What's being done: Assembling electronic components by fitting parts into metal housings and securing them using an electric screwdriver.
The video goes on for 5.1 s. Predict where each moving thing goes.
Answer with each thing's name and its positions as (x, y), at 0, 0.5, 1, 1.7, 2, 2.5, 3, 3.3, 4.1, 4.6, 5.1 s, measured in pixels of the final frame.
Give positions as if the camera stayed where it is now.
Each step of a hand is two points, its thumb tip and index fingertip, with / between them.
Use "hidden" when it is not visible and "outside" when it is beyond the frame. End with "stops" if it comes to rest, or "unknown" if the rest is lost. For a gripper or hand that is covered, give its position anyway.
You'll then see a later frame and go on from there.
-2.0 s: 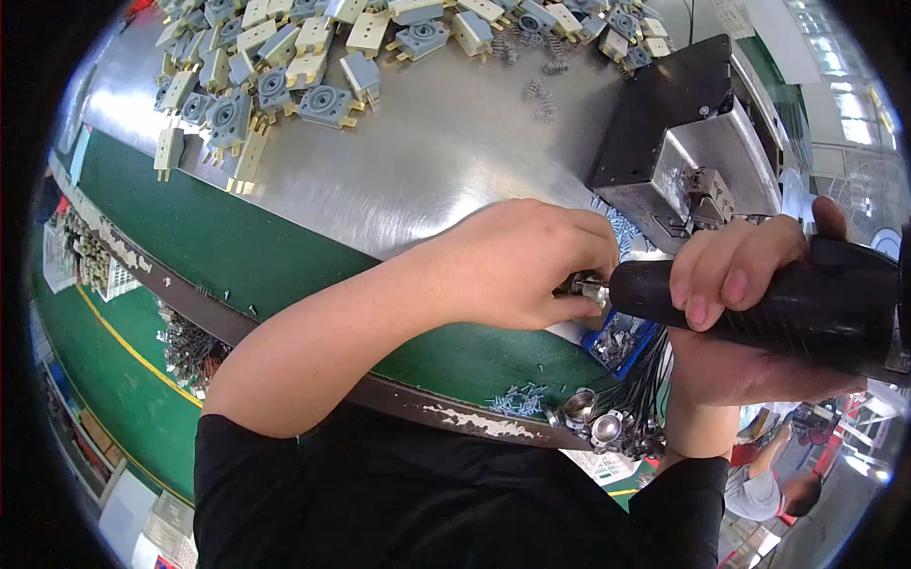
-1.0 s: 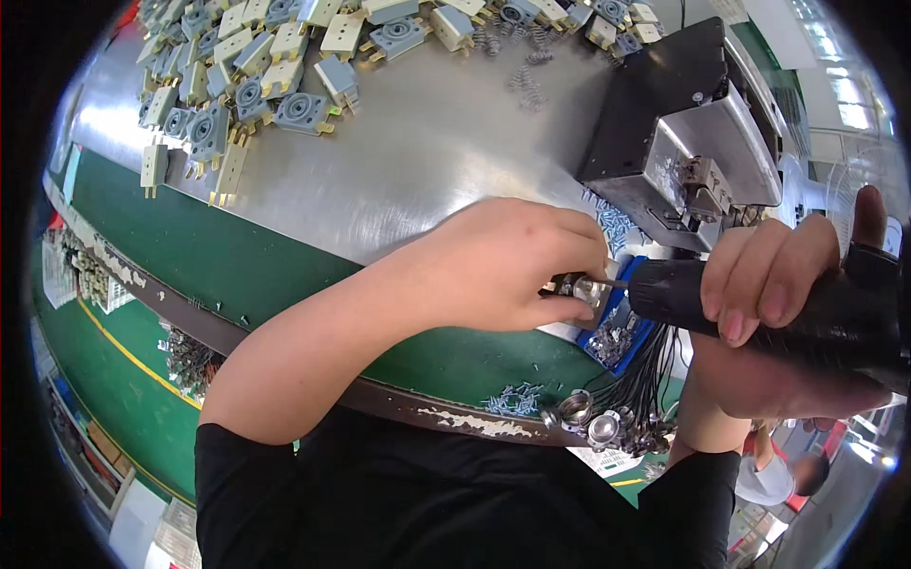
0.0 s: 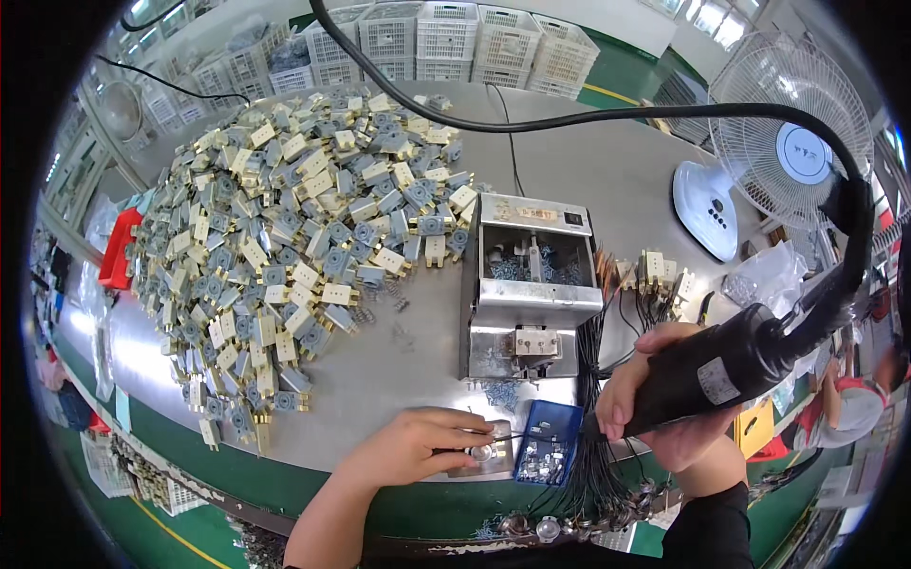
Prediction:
black electric screwdriver: (700, 377) (548, 505) (458, 505) (471, 523) (464, 515) (493, 505) (486, 511) (496, 515) (629, 353) stops
cream switch block with wired metal cap: (477, 447) (479, 427) (491, 461) (497, 461) (497, 459) (491, 456) (486, 456) (484, 457) (488, 474) (484, 457) (703, 286)
left hand: (473, 464)/(487, 440) (440, 458)/(457, 434) (445, 492)/(448, 473) (451, 495)/(455, 476) (449, 495)/(455, 474) (455, 489)/(460, 469) (458, 494)/(459, 475) (458, 498)/(460, 478) (510, 500)/(512, 490) (528, 489)/(508, 478) (547, 543)/(548, 500)
right hand: (758, 408)/(629, 336) outside/(460, 430) outside/(379, 495) outside/(382, 498) outside/(379, 501) outside/(412, 467) outside/(419, 503) outside/(401, 491) (538, 515)/(534, 494) (554, 489)/(549, 469) (714, 289)/(742, 281)

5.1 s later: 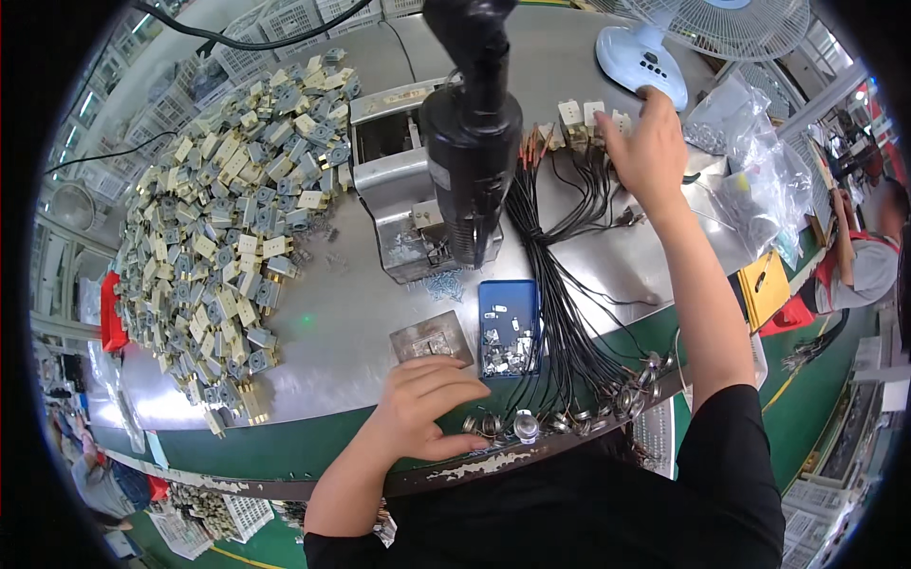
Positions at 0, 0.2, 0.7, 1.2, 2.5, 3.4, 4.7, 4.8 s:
cream switch block with wired metal cap: (619, 125) (610, 145) stops
round metal cap with black wire: (471, 424) (471, 424) (465, 430) (467, 441) (404, 410) (442, 386) (438, 395) (437, 397)
left hand: (489, 443)/(478, 389) (483, 437)/(473, 403) (469, 436)/(455, 432) (478, 458)/(464, 441) (412, 429)/(411, 422) (410, 406)/(427, 373) (421, 421)/(399, 415) (413, 418)/(397, 413)
right hand: (608, 108)/(641, 91) (552, 232)/(559, 221) (546, 344)/(536, 337) (538, 373)/(534, 349) (449, 396)/(440, 384) (435, 395)/(432, 388) (421, 405)/(416, 402) (420, 404)/(412, 401)

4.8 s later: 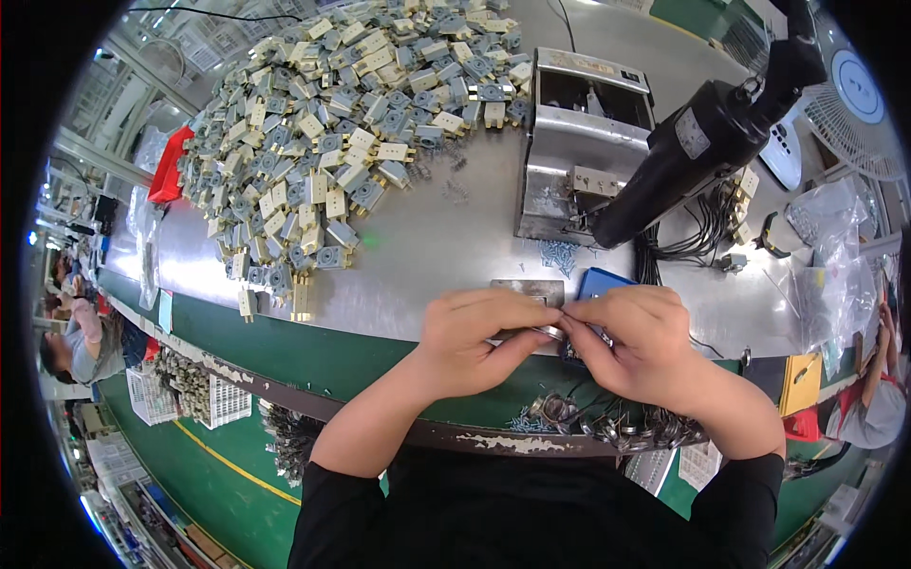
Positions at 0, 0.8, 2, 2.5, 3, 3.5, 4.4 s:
round metal cap with black wire: (548, 333) (536, 342) (524, 321) (555, 360) (534, 360) (525, 347) (602, 317)
grey and cream switch block: hidden hidden hidden (264, 339) (291, 345) (397, 319) (526, 324)
left hand: (541, 339)/(537, 325) (518, 336)/(548, 343) (520, 332)/(528, 302) (274, 330)/(250, 320) (287, 360)/(272, 327) (388, 341)/(380, 300) (519, 337)/(528, 310)
right hand: (568, 323)/(572, 314) (578, 344)/(551, 321) (563, 334)/(538, 309) (599, 361)/(595, 339) (595, 366)/(591, 354) (606, 346)/(599, 335) (629, 315)/(631, 302)

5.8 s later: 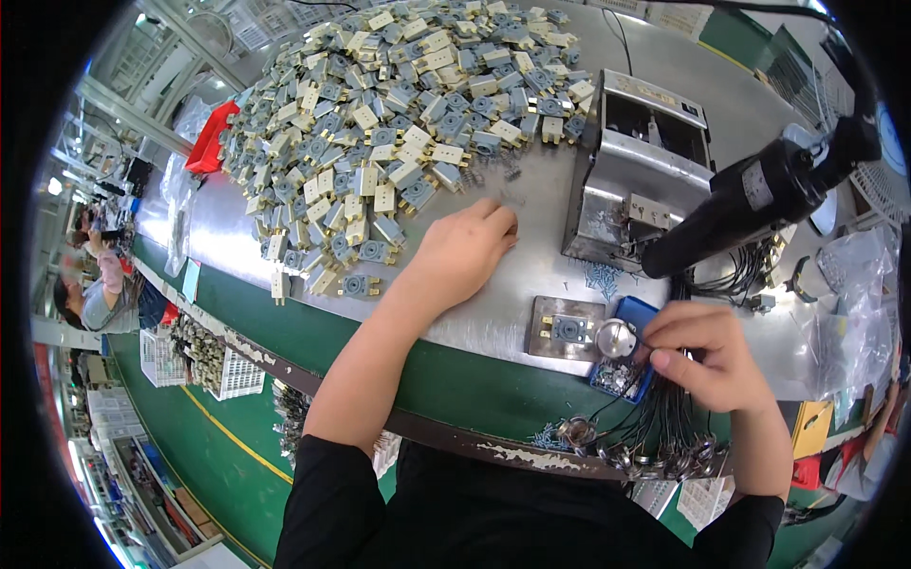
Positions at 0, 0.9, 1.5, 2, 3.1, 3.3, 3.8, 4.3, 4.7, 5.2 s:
black electric screwdriver: (733, 208) (733, 208) (733, 208) (733, 208) (733, 208) (733, 208) (733, 208) (733, 208) (733, 208) (715, 174)
round metal cap with black wire: (616, 339) (625, 273) (603, 281) (583, 307) (568, 311) (564, 315) stops
grey and cream switch block: (568, 330) (568, 330) (582, 311) (571, 310) (557, 313) (553, 317) stops
small coil spring: (512, 235) (582, 316) (584, 311) hidden hidden hidden hidden hidden hidden hidden
left hand: (510, 239)/(507, 229) (572, 323)/(581, 313) (576, 328)/(590, 293) (585, 327)/(586, 295) (566, 329)/(575, 305) (562, 333)/(570, 307) (558, 336)/(557, 310) (560, 333)/(563, 305) (560, 333)/(574, 309) unknown
right hand: (651, 366)/(648, 356) (656, 305)/(637, 295) (639, 311)/(625, 298) (626, 311)/(616, 299) (614, 307)/(601, 298) (597, 306)/(587, 295) (585, 321)/(578, 316) (580, 314)/(580, 301) (639, 317)/(654, 305) (802, 189)/(683, 118)

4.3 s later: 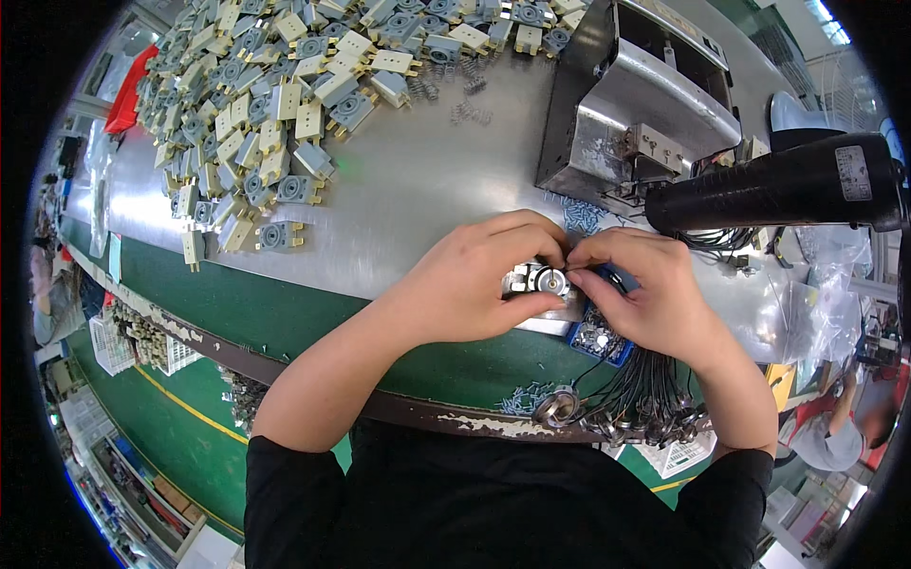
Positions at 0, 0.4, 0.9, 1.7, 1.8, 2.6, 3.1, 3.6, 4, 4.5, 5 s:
black electric screwdriver: (776, 188) (776, 188) (804, 138) (806, 116) (809, 120) (724, 273) (714, 293) (713, 319) (823, 177) (805, 132) (801, 131)
round metal cap with black wire: (551, 282) (544, 283) (550, 278) (559, 270) (558, 274) (539, 291) (531, 293) (536, 296) (541, 286) (554, 278) (553, 282)
grey and cream switch block: (534, 282) (527, 286) (532, 281) (542, 271) (541, 276) (525, 293) (518, 294) (521, 297) (526, 288) (537, 280) (533, 283)
right hand: (579, 280)/(581, 263) (675, 297)/(705, 286) unknown

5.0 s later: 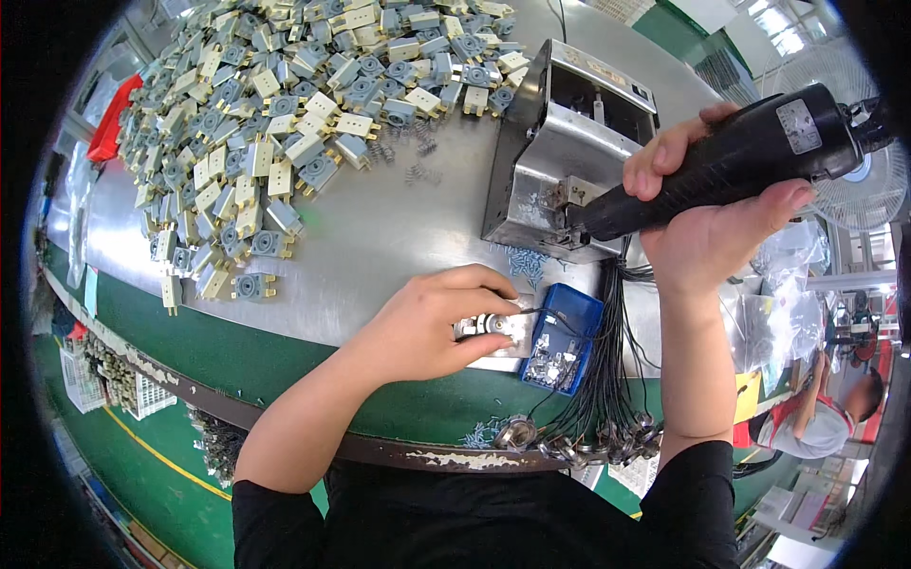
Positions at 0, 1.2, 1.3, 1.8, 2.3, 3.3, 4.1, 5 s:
black electric screwdriver: (719, 164) (616, 297) (615, 309) (619, 318) (662, 205) (710, 168) stops
round metal cap with black wire: (495, 326) (461, 341) (463, 343) (462, 344) (490, 362) (568, 354) hidden (706, 301)
grey and cream switch block: (478, 327) (453, 344) (454, 346) (455, 347) (474, 366) (554, 360) (689, 296) (702, 313)
round metal cap with black wire: (515, 434) (515, 434) (515, 434) (515, 434) (515, 434) (515, 434) (520, 423) (542, 432)
left hand: (500, 346)/(512, 313) (472, 363)/(467, 337) (472, 363)/(467, 338) (472, 366)/(470, 340) (488, 375)/(500, 349) (568, 375)/(562, 349) (572, 435)/(575, 415) (573, 408)/(591, 379)
right hand: (826, 207)/(686, 90) (615, 472)/(443, 252) (602, 481)/(442, 276) (595, 455)/(478, 201) (716, 278)/(633, 132) (585, 379)/(603, 338) (683, 288)/(686, 275) (723, 326)/(725, 319)

